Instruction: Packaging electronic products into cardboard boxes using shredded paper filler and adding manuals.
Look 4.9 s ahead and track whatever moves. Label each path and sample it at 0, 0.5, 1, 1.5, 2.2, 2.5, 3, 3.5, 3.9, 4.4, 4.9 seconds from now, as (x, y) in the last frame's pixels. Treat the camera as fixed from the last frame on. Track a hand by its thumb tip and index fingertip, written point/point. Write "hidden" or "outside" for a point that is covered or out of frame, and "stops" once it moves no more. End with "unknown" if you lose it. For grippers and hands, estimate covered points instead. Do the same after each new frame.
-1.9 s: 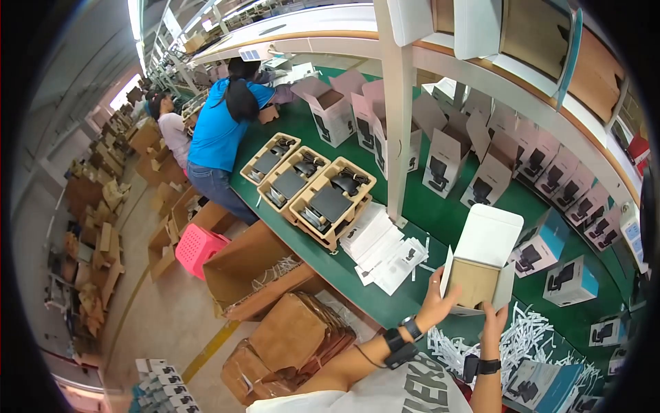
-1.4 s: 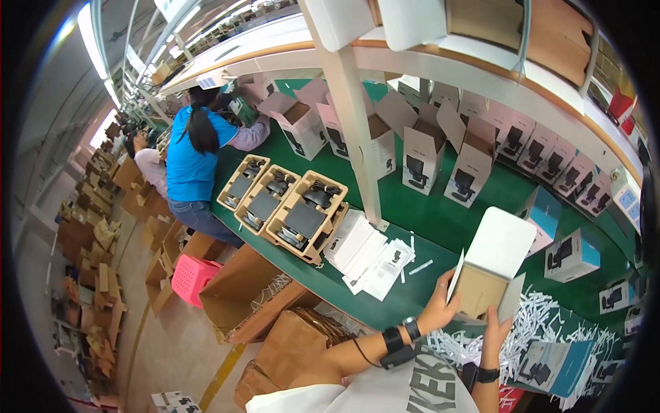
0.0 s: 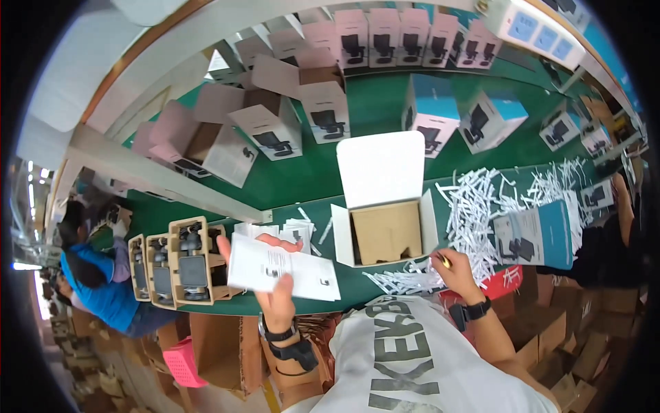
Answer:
white product box with blue lid: (385, 219) (385, 219) (384, 217) (384, 211) (379, 211) (380, 215) (375, 213) (380, 208) (374, 210) (373, 212) (377, 231)
yellow utility knife: (443, 260) (448, 261) (453, 240) (440, 217) (422, 227) (467, 221) (454, 223) (428, 214) (416, 214) (438, 199) (444, 209)
white folded manual: (283, 268) (332, 240) hidden hidden hidden hidden hidden hidden hidden hidden hidden
left hand: (290, 272)/(233, 236) (326, 246)/(317, 218) (365, 262)/(341, 216) (410, 265)/(402, 220) (406, 267)/(399, 223) (401, 264)/(393, 229) (388, 267)/(390, 232) (398, 270)/(397, 248) (397, 269)/(394, 250) (392, 269)/(394, 241) (387, 278)/(388, 243)
right hand: (433, 262)/(435, 258) (435, 260)/(435, 257) (435, 240)/(435, 233) (430, 217)/(433, 210) (414, 233)/(421, 217) (451, 226)/(458, 218) (442, 224)/(447, 217) (368, 225)/(373, 218) (355, 227)/(356, 220) (421, 205)/(428, 185) (419, 214)/(411, 195)

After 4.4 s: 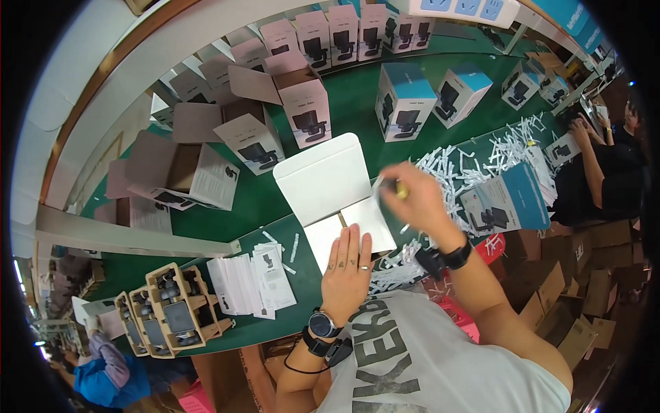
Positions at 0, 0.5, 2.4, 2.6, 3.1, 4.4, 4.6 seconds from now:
white product box with blue lid: (338, 215) (347, 234) (324, 255) (325, 247) (313, 249) (301, 249) (302, 252)
yellow utility knife: (398, 188) (405, 197) (403, 200) (392, 265) (364, 272) hidden hidden
left hand: (369, 265)/(365, 238) (367, 276)/(359, 242) (311, 283)/(294, 261) (316, 281)/(302, 260) (306, 288)/(294, 270) (327, 280)/(306, 236) (316, 279)/(304, 237)
right hand: (382, 198)/(384, 177) (381, 208)/(370, 191) (362, 242)/(354, 217) (377, 269)/(369, 242) (363, 271)/(352, 255) (343, 275)/(335, 263) (334, 276)/(328, 264)

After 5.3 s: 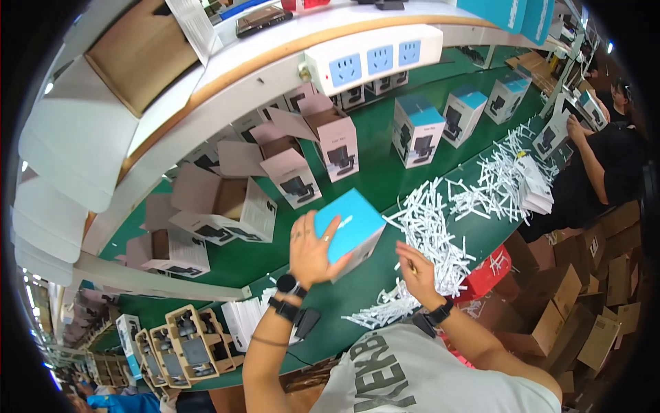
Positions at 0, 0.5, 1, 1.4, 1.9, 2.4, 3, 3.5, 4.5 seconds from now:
white product box with blue lid: (349, 231) (382, 159) stops
white product box with blue lid: (292, 173) (292, 173) (303, 201) (340, 273) (333, 280) (333, 280) (331, 280) (327, 271) (322, 275)
yellow utility knife: (411, 266) (433, 320) (412, 269) (420, 283) (428, 297) (413, 315) (386, 267) (381, 255) (378, 271)
white folded manual: hidden hidden hidden hidden (232, 313) (299, 312) (312, 307) hidden hidden
left hand: (349, 254)/(340, 217) (347, 156)/(343, 144) (288, 238)/(299, 227) (252, 321)/(236, 312) (238, 331)/(236, 330) (317, 321)/(273, 295) (331, 314)/(299, 293) (366, 314)/(348, 278) (355, 318)/(342, 281)
right hand: (400, 262)/(396, 254) (428, 306)/(421, 305) (399, 275)/(397, 261) (376, 282)/(377, 255) (415, 292)/(409, 284) (402, 312)/(396, 312) (371, 274)/(374, 259) (372, 260)/(372, 250) (373, 281)/(374, 274)

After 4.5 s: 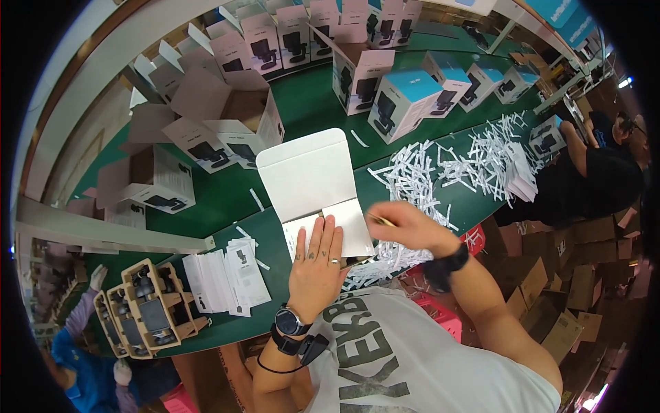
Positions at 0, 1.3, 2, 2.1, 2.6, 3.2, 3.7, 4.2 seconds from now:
white product box with blue lid: (322, 219) (312, 222) (312, 227) (307, 231) (310, 248) (309, 247) (308, 242) (305, 251)
yellow utility knife: (383, 221) (352, 219) (398, 182) (383, 171) (377, 254) (315, 215) (294, 275) (421, 171)
left hand: (346, 271)/(340, 228) (340, 273)/(338, 255) (337, 275)/(337, 246) (336, 279)/(334, 247) (309, 288)/(304, 269) (300, 287)/(299, 267) (303, 287)/(297, 265) (291, 283)/(271, 262)
right hand: (378, 232)/(377, 224) (292, 233)/(293, 228) (383, 190)/(382, 166) (368, 180)/(366, 155) (354, 272)/(347, 246) (280, 275)/(274, 267) (294, 290)/(283, 280) (383, 189)/(385, 175)

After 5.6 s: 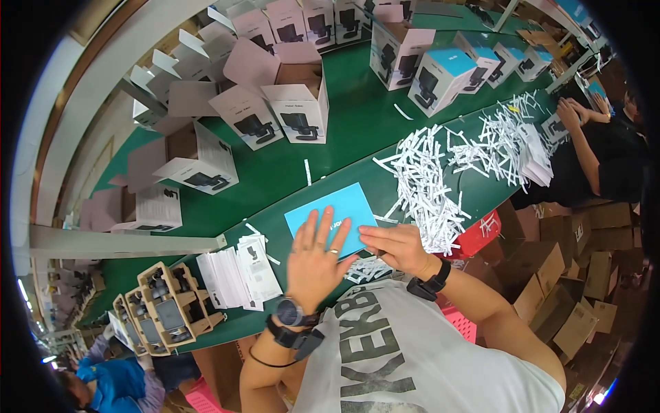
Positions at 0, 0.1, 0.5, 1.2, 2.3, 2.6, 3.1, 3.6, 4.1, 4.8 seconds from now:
white product box with blue lid: (332, 221) (333, 221) (327, 222) (382, 81) (398, 83) stops
white product box with blue lid: (247, 116) (247, 116) (247, 116) (247, 116) (247, 116) (247, 116) (247, 116) (260, 108) (294, 206) (305, 216)
yellow utility knife: hidden hidden (366, 248) hidden hidden hidden hidden (442, 277) (370, 194) (396, 237)
white folded manual: hidden hidden hidden hidden hidden hidden hidden hidden (187, 298) (201, 291)
left hand: (348, 256)/(341, 218) (342, 258)/(334, 218) (330, 257)/(320, 217) (389, 105)/(374, 72) (345, 387)/(345, 376) unknown
right hand: (372, 248)/(365, 239) (368, 249)/(364, 238) (354, 248)/(354, 235) (428, 257)/(424, 257) (407, 302)/(405, 310) (457, 315)/(453, 323) (449, 279)/(446, 291) (432, 279)/(430, 276) (354, 205)/(357, 181) (380, 242)/(377, 223)

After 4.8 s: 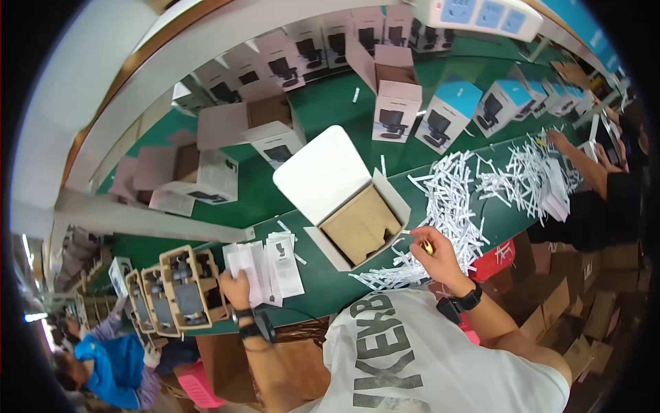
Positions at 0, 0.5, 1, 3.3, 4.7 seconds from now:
white product box with blue lid: (354, 215) (355, 226) (356, 232) (354, 225) (346, 227)
yellow utility knife: (427, 247) (410, 245) (416, 252) (410, 222) (387, 219)
white folded manual: (237, 264) (288, 253) (321, 244) hidden hidden
left hand: (242, 272)/(238, 269) (291, 269)/(243, 219) (339, 276)/(326, 240) (387, 272)/(368, 232) (368, 278)/(364, 254)
right hand: (413, 248)/(413, 232) (390, 248)/(398, 233) (400, 263)/(405, 248) (394, 228)/(400, 223) (335, 235)/(331, 228)

